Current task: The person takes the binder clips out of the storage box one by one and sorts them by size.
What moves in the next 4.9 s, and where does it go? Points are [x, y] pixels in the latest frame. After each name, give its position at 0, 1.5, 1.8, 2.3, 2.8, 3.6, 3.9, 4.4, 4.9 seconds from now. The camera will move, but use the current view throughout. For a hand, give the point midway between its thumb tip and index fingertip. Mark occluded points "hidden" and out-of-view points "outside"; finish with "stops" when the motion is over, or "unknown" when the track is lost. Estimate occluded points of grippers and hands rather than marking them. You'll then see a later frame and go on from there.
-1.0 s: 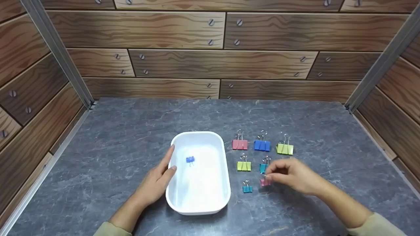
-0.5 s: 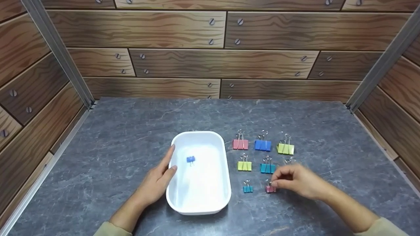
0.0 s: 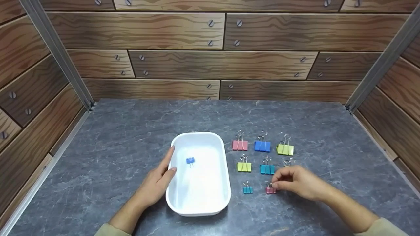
small blue binder clip: [190, 161] [190, 161] [190, 161] [190, 161] [190, 161] [190, 162] [193, 162] [198, 154] [240, 157]
right hand: [277, 187] [225, 159] [205, 154] [196, 156] [196, 160] [197, 162] [196, 158] [203, 149] [242, 154]

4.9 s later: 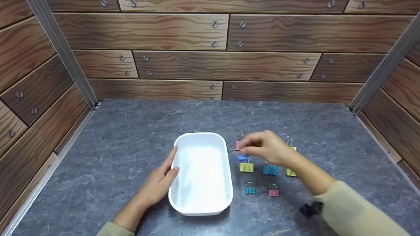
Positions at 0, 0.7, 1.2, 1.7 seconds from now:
small blue binder clip: [243, 157] [285, 181] [295, 193] [297, 193]
right hand: [245, 154] [285, 174] [294, 184] [296, 186]

